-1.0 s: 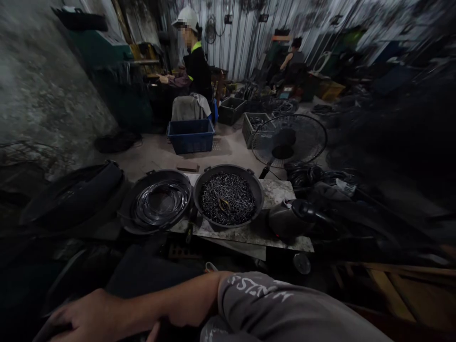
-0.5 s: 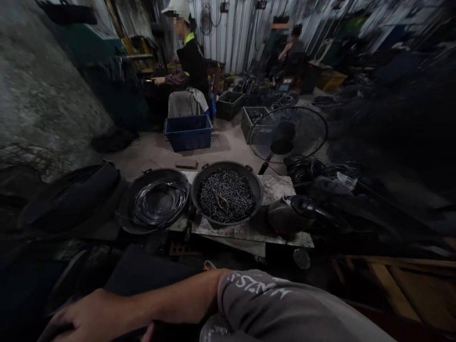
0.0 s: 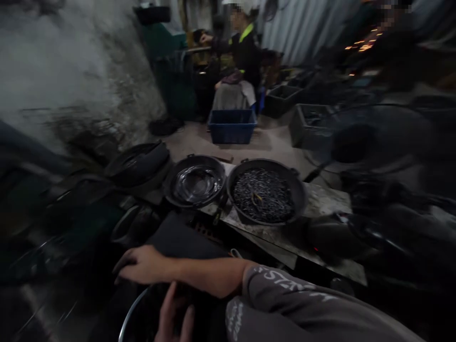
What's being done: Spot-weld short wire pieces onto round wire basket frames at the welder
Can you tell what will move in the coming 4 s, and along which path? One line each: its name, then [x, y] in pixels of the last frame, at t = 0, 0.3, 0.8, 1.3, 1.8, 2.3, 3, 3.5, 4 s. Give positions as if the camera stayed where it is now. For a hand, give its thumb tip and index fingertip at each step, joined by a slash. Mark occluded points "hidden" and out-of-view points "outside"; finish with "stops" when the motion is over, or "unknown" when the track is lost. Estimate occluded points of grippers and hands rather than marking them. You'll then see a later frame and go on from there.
left hand: [187, 307]/[177, 285] [193, 322]/[191, 295] [188, 325]/[179, 298] [195, 315]/[186, 286] outside/[193, 319] outside outside outside outside
right hand: [121, 275]/[114, 276] [116, 286]/[110, 286] [113, 292]/[107, 292] [120, 279]/[117, 278] [99, 318]/[106, 306] outside outside outside outside

